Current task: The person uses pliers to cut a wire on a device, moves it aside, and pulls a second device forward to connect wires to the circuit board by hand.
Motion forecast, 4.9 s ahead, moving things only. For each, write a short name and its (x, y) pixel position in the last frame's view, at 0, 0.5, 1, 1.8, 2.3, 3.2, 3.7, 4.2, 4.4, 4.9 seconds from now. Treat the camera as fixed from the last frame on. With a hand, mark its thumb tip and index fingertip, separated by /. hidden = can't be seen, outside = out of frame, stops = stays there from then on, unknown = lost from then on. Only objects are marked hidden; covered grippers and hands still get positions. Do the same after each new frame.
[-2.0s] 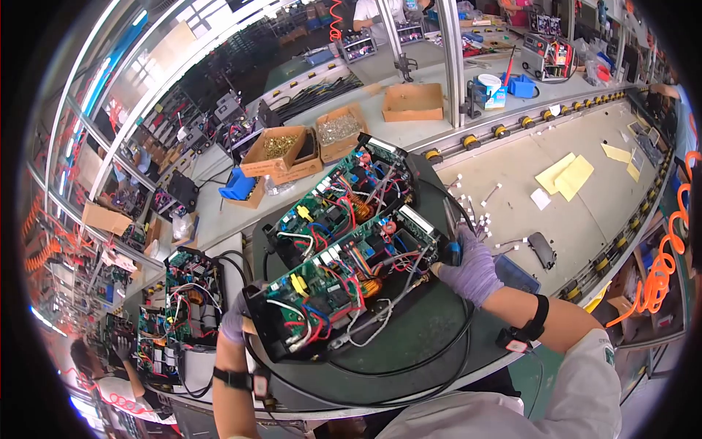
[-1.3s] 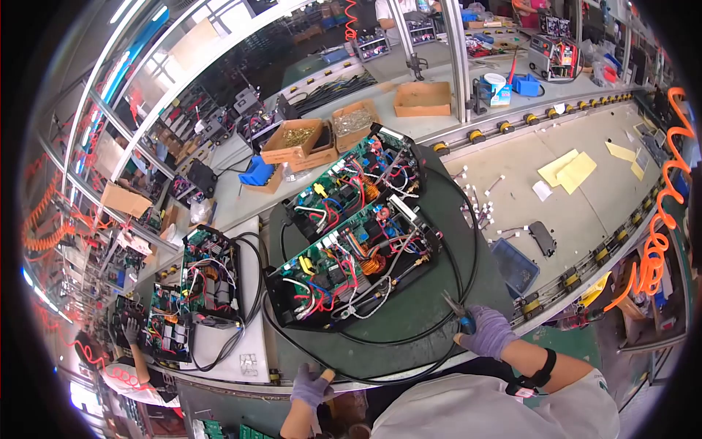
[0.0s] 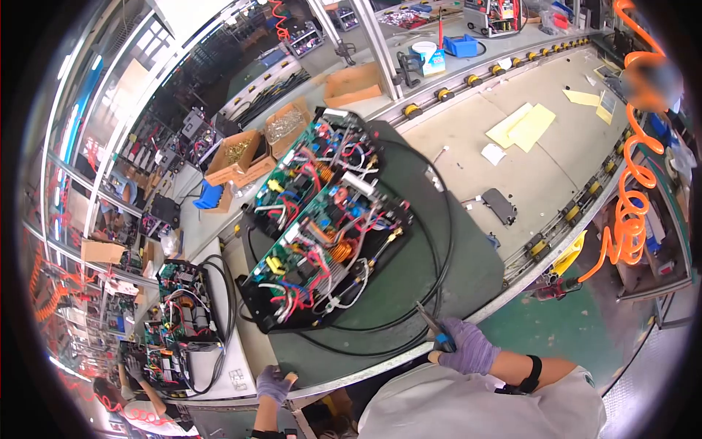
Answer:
blue-handled pliers: (437, 331) (443, 329) (441, 310) (442, 308) (443, 306) (448, 302) (447, 304) (450, 309) (387, 384) (315, 375)
dark green tray: (395, 280) (430, 217) (466, 169) stops
light gray tray: (223, 357) (223, 357) (223, 357) (223, 357) (219, 357) (256, 352) (258, 340) (330, 308) (303, 318) (295, 328)
open black electronic device: (165, 353) (165, 353) (165, 353) (165, 353) (165, 353) (165, 353) (165, 353) (234, 323) (215, 330) (220, 327)
left hand: (295, 377)/(280, 369) (427, 339)/(419, 316) (342, 345)/(337, 338) (289, 333)/(269, 326) (252, 364)/(238, 364) (327, 339)/(307, 332) (353, 375)/(352, 352) (258, 381)/(253, 375) (223, 369)/(228, 366) (267, 385)/(261, 377)
right hand: (430, 356)/(435, 333) (434, 356)/(433, 335) (437, 335)/(437, 313) (437, 335)/(435, 314) (444, 332)/(440, 311) (453, 317)/(445, 302) (455, 315)/(448, 301) (454, 325)/(451, 306) (416, 375)/(386, 364) (332, 372)/(314, 363)

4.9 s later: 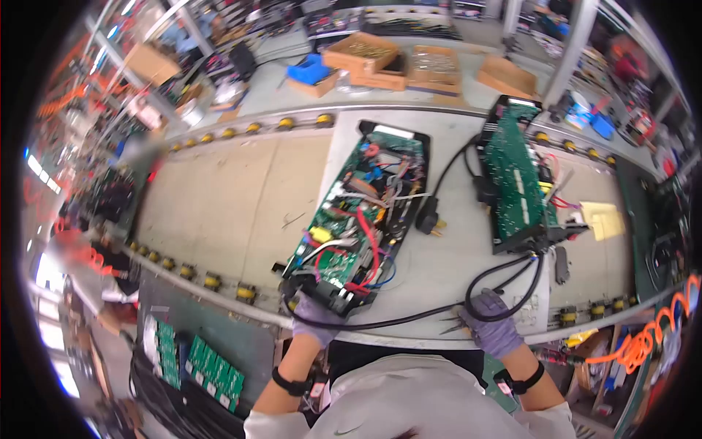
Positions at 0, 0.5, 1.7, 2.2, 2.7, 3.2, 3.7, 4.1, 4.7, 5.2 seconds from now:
blue-handled pliers: (462, 323) (459, 327) (428, 305) (428, 305) (477, 325) (542, 316) (566, 274) (558, 275) (557, 282) (557, 282)
light gray tray: (444, 263) (446, 252) (446, 252) (420, 257) (435, 233) stops
open black electronic device: (518, 178) (518, 178) (476, 189) (468, 199) (470, 192) (451, 224) (430, 257) stops
open black electronic device: (360, 217) (362, 216) (371, 149) (360, 149) stops
left hand: (342, 310)/(333, 296) (372, 314)/(351, 282) (349, 221)/(317, 175) (373, 319)/(373, 307) (441, 262)/(388, 226) (393, 288)/(384, 263) (376, 310)/(368, 297) (351, 334)/(314, 306) (377, 314)/(381, 305) (368, 355)/(369, 355)
right hand: (469, 325)/(458, 310) (459, 334)/(463, 317) (427, 258)/(447, 247) (434, 330)/(451, 310) (472, 348)/(483, 340) (532, 328)/(547, 320) (560, 283)/(569, 281) (551, 287)/(565, 272) (437, 317)/(428, 284) (445, 302)/(456, 279)

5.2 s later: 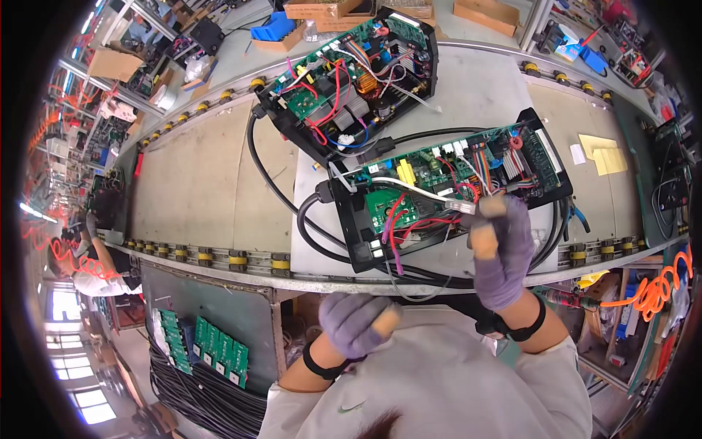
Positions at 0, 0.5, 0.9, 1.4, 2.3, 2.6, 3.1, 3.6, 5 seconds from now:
left hand: (391, 305)/(393, 304) (399, 274)/(394, 262) (408, 283)/(401, 261) (416, 282)/(419, 290) (417, 296)/(422, 283) (418, 297)/(423, 286) (415, 300)/(417, 287) (386, 313)/(392, 292) (396, 242)/(400, 240)
right hand: (473, 229)/(482, 200) (401, 265)/(399, 237) (418, 285)/(409, 264) (462, 240)/(456, 223) (450, 240)/(458, 208) (453, 232)/(458, 213) (438, 258)/(446, 250) (420, 290)/(417, 270) (428, 286)/(424, 275)

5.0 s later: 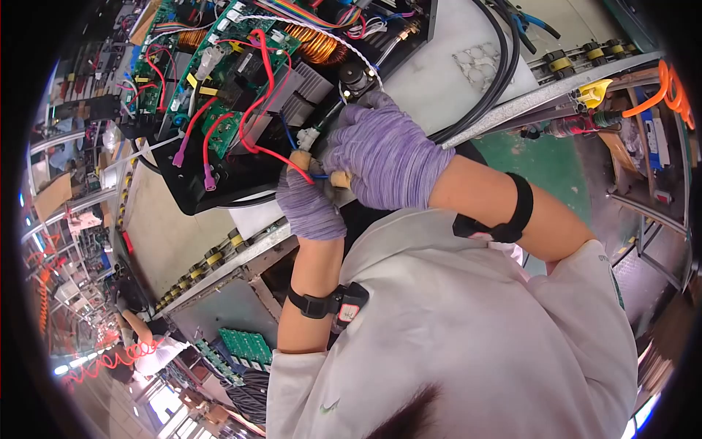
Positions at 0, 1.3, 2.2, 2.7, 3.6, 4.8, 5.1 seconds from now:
open black electronic device: (280, 82) (280, 82) (272, 58) (270, 63) (264, 63) (249, 75) (247, 72)
left hand: (293, 150)/(304, 144) (271, 231)/(235, 224) (235, 195)/(163, 172) (239, 197)/(177, 172) (247, 201)/(183, 171) (231, 193)/(166, 177) (238, 192)/(166, 188)
right hand: (352, 177)/(343, 167) (280, 221)/(252, 212) (211, 151)/(187, 140) (205, 144)/(179, 143) (204, 155)/(182, 141) (196, 162)/(173, 160) (236, 146)/(212, 128)

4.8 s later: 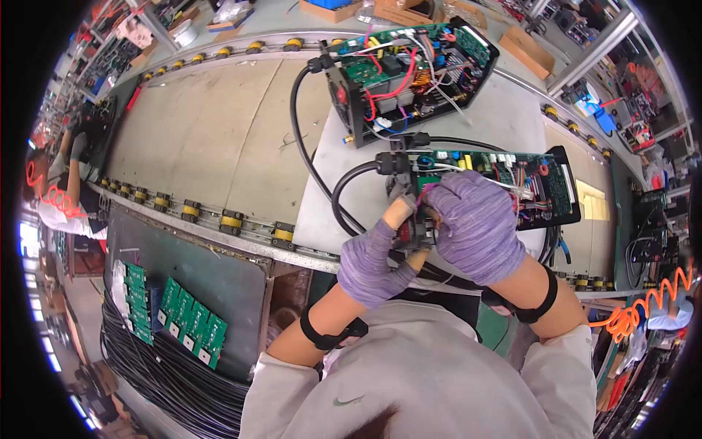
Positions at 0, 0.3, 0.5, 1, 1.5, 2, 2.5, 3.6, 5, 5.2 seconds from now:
open black electronic device: (485, 198) (488, 197) (494, 190) (494, 190) (494, 190) (486, 192) (472, 189) (470, 188) (493, 190) (493, 192)
left hand: (424, 248)/(410, 194) (419, 248)/(400, 200) (425, 250)/(422, 223) (466, 261)/(459, 248) (447, 245)/(432, 237) (426, 236)/(396, 174) (415, 238)/(403, 178) (413, 237)/(409, 182) (431, 237)/(393, 180) (426, 240)/(413, 200)
right hand: (434, 213)/(426, 193) (482, 248)/(489, 231) (477, 261)/(489, 259) (472, 255)/(469, 233) (462, 259)/(467, 239) (474, 210)/(466, 185) (464, 207)/(456, 181) (459, 216)/(455, 188) (448, 259)/(443, 240) (441, 264)/(437, 248)

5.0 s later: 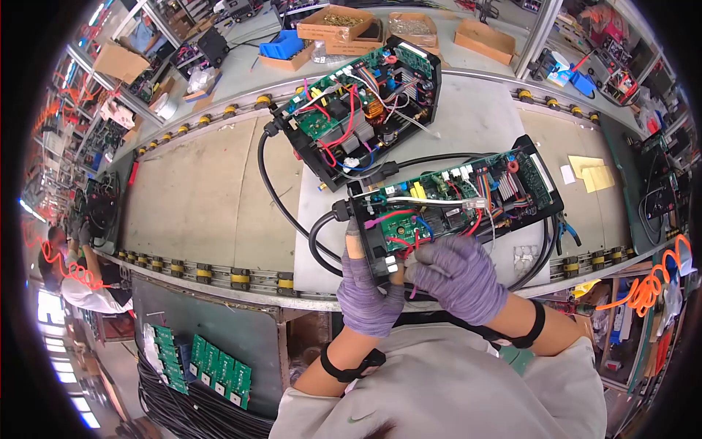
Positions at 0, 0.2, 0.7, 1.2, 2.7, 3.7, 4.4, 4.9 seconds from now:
left hand: (403, 266)/(348, 225) (394, 271)/(357, 244) (401, 286)/(416, 298) (410, 292)/(386, 293) (401, 268)/(377, 259) (398, 274)/(378, 257) (417, 247)/(418, 227) (417, 255)/(415, 235)
right hand: (421, 284)/(408, 269) (420, 289)/(409, 276) (420, 290)/(406, 276) (424, 278)/(415, 261) (432, 245)/(427, 219) (452, 224)/(453, 215) (442, 227)/(436, 209) (436, 241)/(440, 216)

